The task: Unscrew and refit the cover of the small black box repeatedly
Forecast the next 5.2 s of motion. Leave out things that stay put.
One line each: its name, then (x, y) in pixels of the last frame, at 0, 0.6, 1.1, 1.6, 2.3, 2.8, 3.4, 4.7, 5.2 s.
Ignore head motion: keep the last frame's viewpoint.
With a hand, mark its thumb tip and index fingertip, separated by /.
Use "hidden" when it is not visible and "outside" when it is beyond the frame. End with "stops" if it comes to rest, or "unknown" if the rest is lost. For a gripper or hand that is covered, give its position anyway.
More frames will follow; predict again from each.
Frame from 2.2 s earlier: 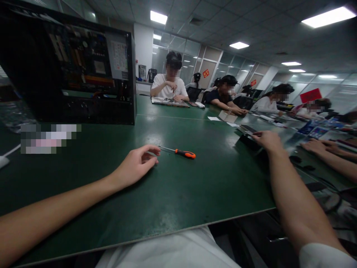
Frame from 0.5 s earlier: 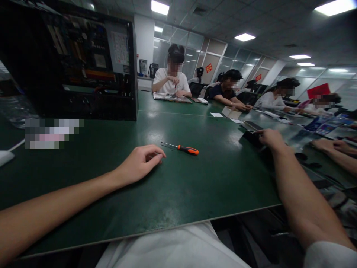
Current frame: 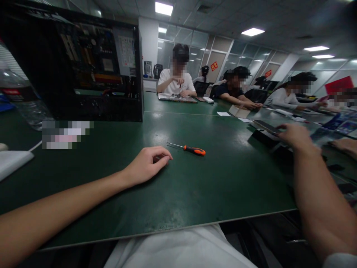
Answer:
orange and black screwdriver: (191, 150) (191, 150) (191, 150) (191, 150) (185, 150) (185, 152) (184, 152) (190, 145) (194, 130)
small black box: (283, 155) (295, 157) (218, 145) (178, 168) stops
flat black box cover: hidden (296, 152) (219, 140) (180, 163) stops
left hand: (169, 158)/(172, 161) (167, 160)/(172, 157) (171, 159)/(173, 159) (174, 166)/(176, 159) (174, 170)/(177, 159) (173, 169)/(177, 158) (173, 169)/(176, 159) (175, 171)/(177, 160) (175, 174)/(178, 160)
right hand: (279, 132)/(277, 129) (286, 152)/(298, 153) (223, 148)/(222, 141) (185, 157)/(184, 152) (187, 157)/(180, 150) (187, 157)/(180, 151) (188, 157)/(180, 151) (192, 145)/(190, 139) (190, 123)/(183, 106)

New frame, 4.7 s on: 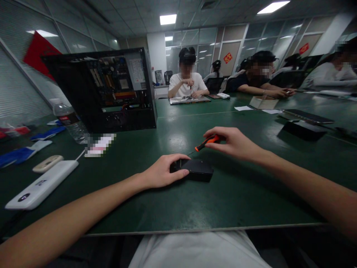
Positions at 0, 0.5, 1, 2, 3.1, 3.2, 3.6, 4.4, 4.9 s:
orange and black screwdriver: (202, 146) (194, 133) (196, 141) (197, 143) (191, 146) (191, 146) (195, 145) (205, 134) (201, 137)
right hand: (205, 146)/(203, 140) (193, 126)/(186, 111) (194, 138)/(187, 124) (194, 139)/(189, 125) (195, 140)/(180, 123) (194, 142)/(182, 125) (193, 140)/(190, 125) (202, 129)/(190, 116) (202, 132)/(189, 122)

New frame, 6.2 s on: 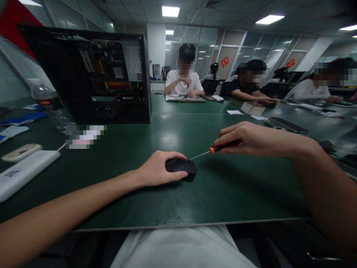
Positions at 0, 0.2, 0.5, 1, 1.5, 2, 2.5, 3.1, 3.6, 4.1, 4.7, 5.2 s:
orange and black screwdriver: (218, 148) (226, 152) (222, 155) (220, 154) (219, 154) (209, 160) (207, 162) (200, 159) (198, 158) (204, 153) (200, 158) (195, 157)
right hand: (220, 154)/(211, 153) (227, 157)/(216, 156) (225, 158)/(214, 158) (222, 160)/(211, 159) (222, 159)/(211, 158) (211, 166)/(203, 167) (209, 166)/(200, 166) (202, 162)/(194, 161) (198, 161)/(194, 160) (204, 158)/(200, 155) (200, 162)/(192, 157) (196, 161)/(187, 155)

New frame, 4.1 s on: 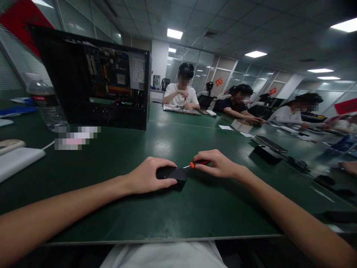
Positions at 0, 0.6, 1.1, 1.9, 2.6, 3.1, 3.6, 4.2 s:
orange and black screwdriver: (197, 164) (193, 168) (189, 167) (198, 160) (194, 161) stops
small black box: (172, 176) (171, 175) (172, 177) (169, 177) (169, 177) (169, 177) (179, 167) (296, 173)
flat black box cover: (173, 173) (172, 171) (172, 172) (170, 162) (157, 152) (158, 159) (159, 155) (173, 173)
left hand: (175, 183)/(178, 170) (176, 179)/(176, 166) (177, 182)/(177, 169) (176, 167)/(177, 160) (162, 153)/(163, 153) (156, 156)/(160, 152) (161, 151)/(163, 146) (168, 174)/(172, 163)
right hand: (196, 168)/(192, 166) (192, 173)/(185, 167) (189, 171)/(181, 165) (196, 165)/(190, 160) (194, 164)/(190, 160) (187, 174)/(181, 162) (187, 179)/(181, 159) (295, 175)/(293, 167)

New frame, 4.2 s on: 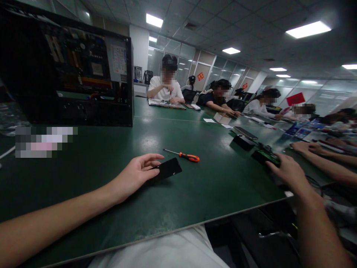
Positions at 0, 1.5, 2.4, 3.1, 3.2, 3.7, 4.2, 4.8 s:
orange and black screwdriver: (186, 156) (186, 156) (186, 156) (186, 156) (186, 156) (186, 156) (187, 156) (194, 146)
small black box: (267, 157) (271, 161) (273, 164) stops
flat black box cover: (166, 170) (156, 176) (155, 179) (158, 178) (158, 179) hidden hidden hidden
small black box: (243, 142) (243, 142) (243, 142) (246, 144) (245, 144) (184, 161) (171, 170) (169, 170)
left hand: (162, 172)/(164, 160) (164, 176)/(171, 177) (165, 178)/(171, 180) (165, 180)/(173, 176) (164, 181)/(173, 176) (167, 174)/(166, 151) (166, 171)/(166, 162) (167, 175)/(168, 163)
right hand: (265, 159)/(263, 152) (265, 156)/(265, 153) (264, 155)/(264, 155) (241, 139)/(245, 138) (237, 140)/(241, 138) (184, 165)/(186, 159) (187, 160)/(183, 155) (186, 141)/(183, 140)

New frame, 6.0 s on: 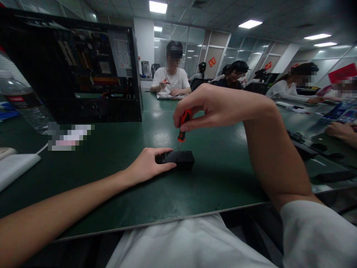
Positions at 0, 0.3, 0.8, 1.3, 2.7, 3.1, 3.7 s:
orange and black screwdriver: (183, 131) (182, 132) (184, 134) (185, 137) (192, 126) (190, 128) (208, 138)
small black box: (176, 159) (176, 160) (177, 160) (177, 160) (176, 161) (176, 163) (171, 166)
left hand: (176, 165)/(175, 152) (175, 161)/(175, 152) (174, 161)/(176, 154) (175, 161)/(176, 154) (172, 162)/(173, 155) (182, 169)/(181, 154) (177, 171)/(178, 160)
right hand: (181, 133)/(178, 130) (182, 133)/(177, 132) (183, 134)/(179, 134) (179, 136)/(176, 136) (191, 128)/(180, 126) (192, 129)/(180, 128) (211, 139)/(201, 143)

